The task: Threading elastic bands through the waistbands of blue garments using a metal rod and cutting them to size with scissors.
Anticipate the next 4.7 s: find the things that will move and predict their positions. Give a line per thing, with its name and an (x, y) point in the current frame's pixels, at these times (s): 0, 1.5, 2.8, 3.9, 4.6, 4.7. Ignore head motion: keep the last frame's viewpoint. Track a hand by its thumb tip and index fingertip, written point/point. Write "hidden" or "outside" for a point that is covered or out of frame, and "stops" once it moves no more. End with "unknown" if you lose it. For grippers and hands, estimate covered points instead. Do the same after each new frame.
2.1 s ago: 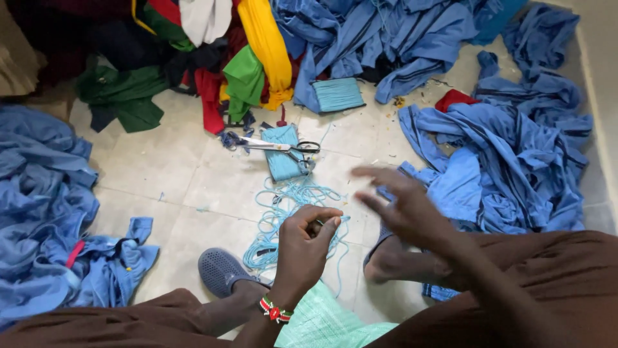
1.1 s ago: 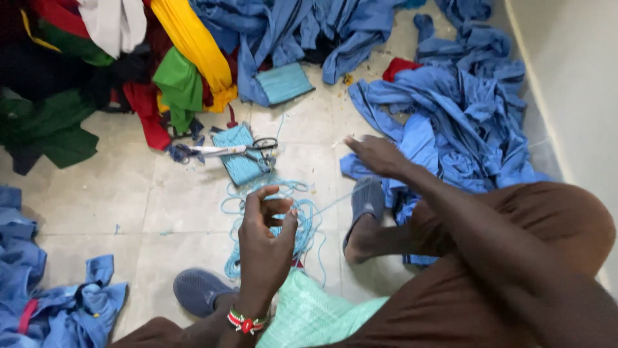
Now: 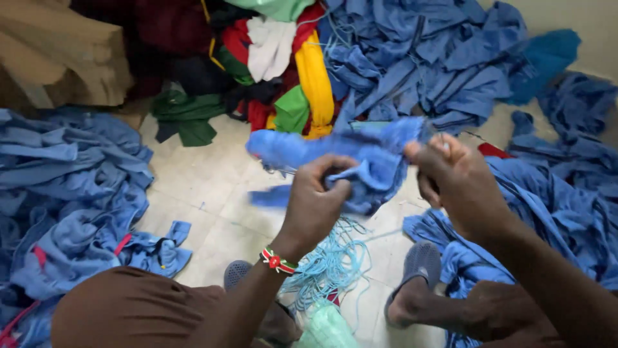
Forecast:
blue shorts with dark stripes: (343, 169) (334, 245) (344, 253) (360, 247) (355, 254) (361, 251)
loose light blue elastic cord: (328, 256) (286, 281) stops
left hand: (345, 186)/(359, 171) (279, 197)/(284, 183) (338, 236)/(359, 194) (343, 220)/(342, 214) (348, 217)/(346, 208) (347, 224)/(346, 215)
right hand: (412, 154)/(434, 164) (381, 183)/(398, 187) (413, 194)/(423, 224) (367, 202)/(370, 204) (358, 220)/(355, 216) (365, 215)/(365, 208)

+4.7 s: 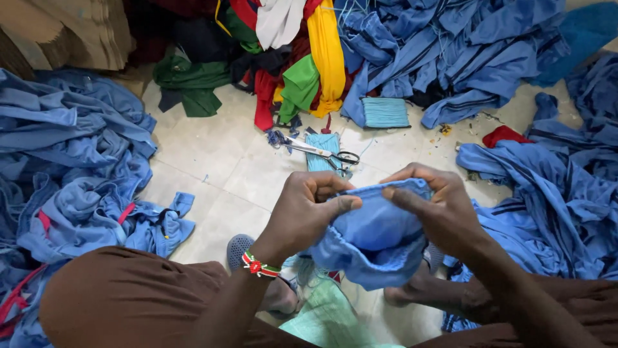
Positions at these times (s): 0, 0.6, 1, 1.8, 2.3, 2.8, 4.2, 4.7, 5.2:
blue shorts with dark stripes: (372, 234) (369, 228) (362, 245) (364, 231) (360, 223) (364, 229) (367, 201) (386, 214) (370, 230)
left hand: (359, 205)/(359, 195) (327, 208)/(354, 187) (366, 194)/(369, 204) (349, 194)/(350, 186) (325, 206)/(351, 185) (343, 212)/(363, 193) (346, 179)/(321, 210) (370, 192)/(365, 220) (368, 197)/(373, 194)
right hand: (379, 196)/(378, 189) (382, 189)/(394, 187) (377, 184)/(369, 219) (386, 187)/(391, 185) (409, 180)/(415, 186) (381, 193)/(389, 185) (445, 180)/(459, 189) (423, 212)/(420, 144) (364, 189)/(371, 168)

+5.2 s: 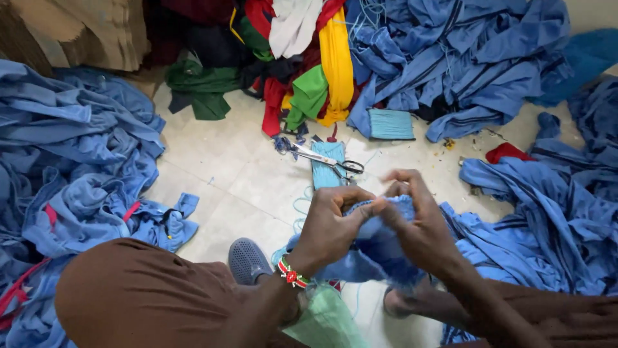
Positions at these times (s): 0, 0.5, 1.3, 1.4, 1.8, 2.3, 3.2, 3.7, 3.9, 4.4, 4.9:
blue shorts with dark stripes: (379, 242) (382, 233) (375, 250) (379, 248) (383, 250) (380, 220) (386, 247) (370, 236) (373, 241) (378, 244) (376, 250)
left hand: (377, 209)/(382, 207) (370, 210)/(379, 208) (367, 220)/(371, 224) (365, 218)/(381, 221) (383, 217)/(363, 246) (376, 206)/(360, 232) (392, 226)/(391, 255) (367, 205)/(371, 205) (361, 204)/(361, 202) (367, 212)/(371, 205) (369, 216)/(371, 213)
right hand: (373, 201)/(381, 180) (402, 189)/(404, 193) (387, 194)/(389, 215) (398, 181)/(385, 217) (412, 208)/(425, 233) (417, 202)/(410, 201) (397, 215)/(407, 212) (373, 214)/(378, 218) (388, 203)/(391, 195) (393, 210)/(395, 203) (391, 212)/(391, 211)

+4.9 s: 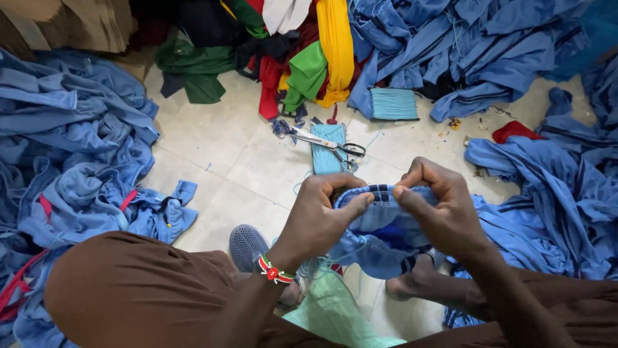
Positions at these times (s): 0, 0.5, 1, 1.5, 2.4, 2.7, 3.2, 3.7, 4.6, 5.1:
blue shorts with dark stripes: (379, 234) (374, 209) (380, 233) (383, 242) (341, 211) (356, 222) (357, 221) (381, 212) (372, 226) (365, 245)
thin metal threading rod: hidden hidden hidden hidden hidden hidden hidden (450, 166) (396, 192) (435, 158)
loose light blue elastic cord: (305, 222) (305, 222) (305, 222) (305, 222) (305, 222) (305, 222) (305, 222) (325, 260) (317, 214) (322, 209)
left hand: (371, 199)/(373, 195) (325, 196)/(350, 177) (371, 214)/(377, 180) (375, 202)/(382, 214) (373, 188)/(365, 173) (333, 172)/(360, 177) (388, 186)/(384, 181) (358, 213)/(368, 197) (404, 230)/(377, 199) (379, 210)/(376, 214)
right hand: (394, 194)/(394, 193) (411, 175)/(412, 167) (385, 200)/(384, 186) (392, 206)/(391, 204) (384, 190)/(367, 180) (359, 186)/(360, 185) (380, 190)/(354, 189) (482, 137)/(458, 151) (433, 156)/(420, 169) (437, 152)/(429, 159)

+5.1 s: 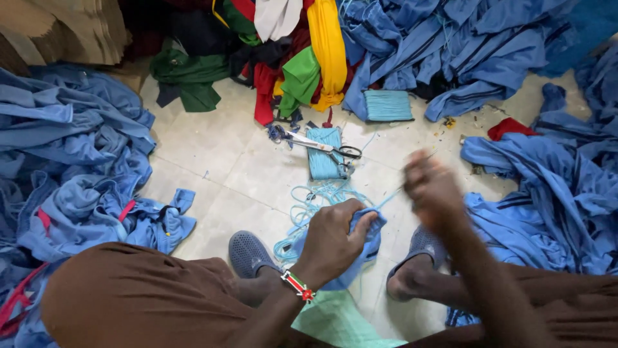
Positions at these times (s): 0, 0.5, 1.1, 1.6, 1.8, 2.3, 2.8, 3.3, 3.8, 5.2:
blue shorts with dark stripes: (357, 249) (333, 245) (338, 226) (336, 231) (338, 222) (337, 221) (317, 222) (330, 223) (324, 211) (324, 209)
black-handled metal scissors: (326, 148) (326, 148) (326, 148) (326, 148) (326, 148) (326, 148) (326, 148) (326, 148) (310, 135) (273, 251)
thin metal threading rod: (425, 159) (398, 165) (368, 170) (375, 166) (378, 165) (385, 172) (384, 225) hidden hidden hidden
loose light blue elastic cord: (309, 217) (358, 201) (306, 273) (306, 273) (306, 273) (306, 273) (280, 256) (281, 217) (256, 187) (258, 251)
left hand: (370, 214)/(368, 218) (329, 189)/(333, 195) (326, 185)/(335, 165) (344, 199)/(322, 197) (326, 184)/(317, 191) (326, 178)/(321, 178) (241, 165)/(251, 164) (304, 171)/(306, 183) (304, 180)/(308, 189) (262, 226)/(269, 233)
right hand: (426, 153)/(419, 160) (460, 148)/(454, 149) (334, 205)/(363, 189) (342, 210)/(353, 195) (355, 195)/(374, 183) (363, 200)/(372, 188) (373, 250)/(376, 241) (369, 240)/(368, 240) (340, 185)/(346, 172) (305, 256)/(314, 258)

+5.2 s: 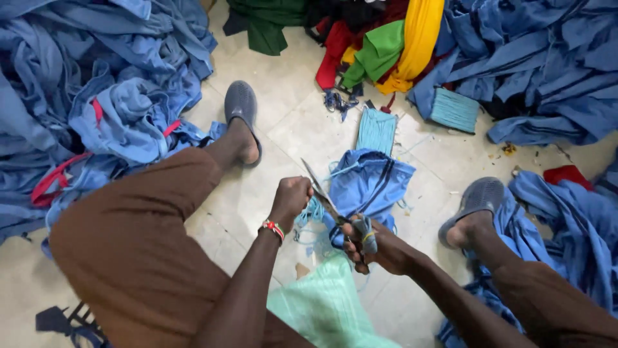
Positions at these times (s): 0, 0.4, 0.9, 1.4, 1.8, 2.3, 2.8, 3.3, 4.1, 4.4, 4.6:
blue shorts with dark stripes: (370, 189) (370, 189) (370, 189) (384, 212) hidden hidden hidden hidden hidden hidden hidden
black-handled metal scissors: (335, 213) (351, 125) (383, 112) (405, 129) stops
thin metal threading rod: hidden hidden hidden hidden hidden (468, 195) (448, 148) (490, 146) (501, 164) (502, 169) (494, 169)
loose light blue elastic cord: (311, 208) (310, 160) (313, 167) (339, 167) (377, 191) (518, 221) (574, 220) (542, 230) (533, 232) (518, 238) (518, 237)
left hand: (308, 185)/(313, 193) (324, 179)/(328, 191) (350, 196)/(349, 207) (365, 227)/(354, 234) (390, 243)/(383, 248) (493, 161)/(504, 168) (471, 128)/(464, 145) (473, 149)/(492, 168) (494, 170)/(499, 195) (498, 179)/(495, 203) (494, 182)/(489, 205)
right hand: (347, 228)/(353, 233) (361, 160)/(377, 147) (412, 138)/(412, 129) (373, 200)/(371, 191) outside (509, 152)/(448, 179) (530, 161)/(511, 152) (511, 165)/(503, 153) (504, 176)/(497, 168) (505, 179)/(501, 169) (501, 180)/(500, 160)

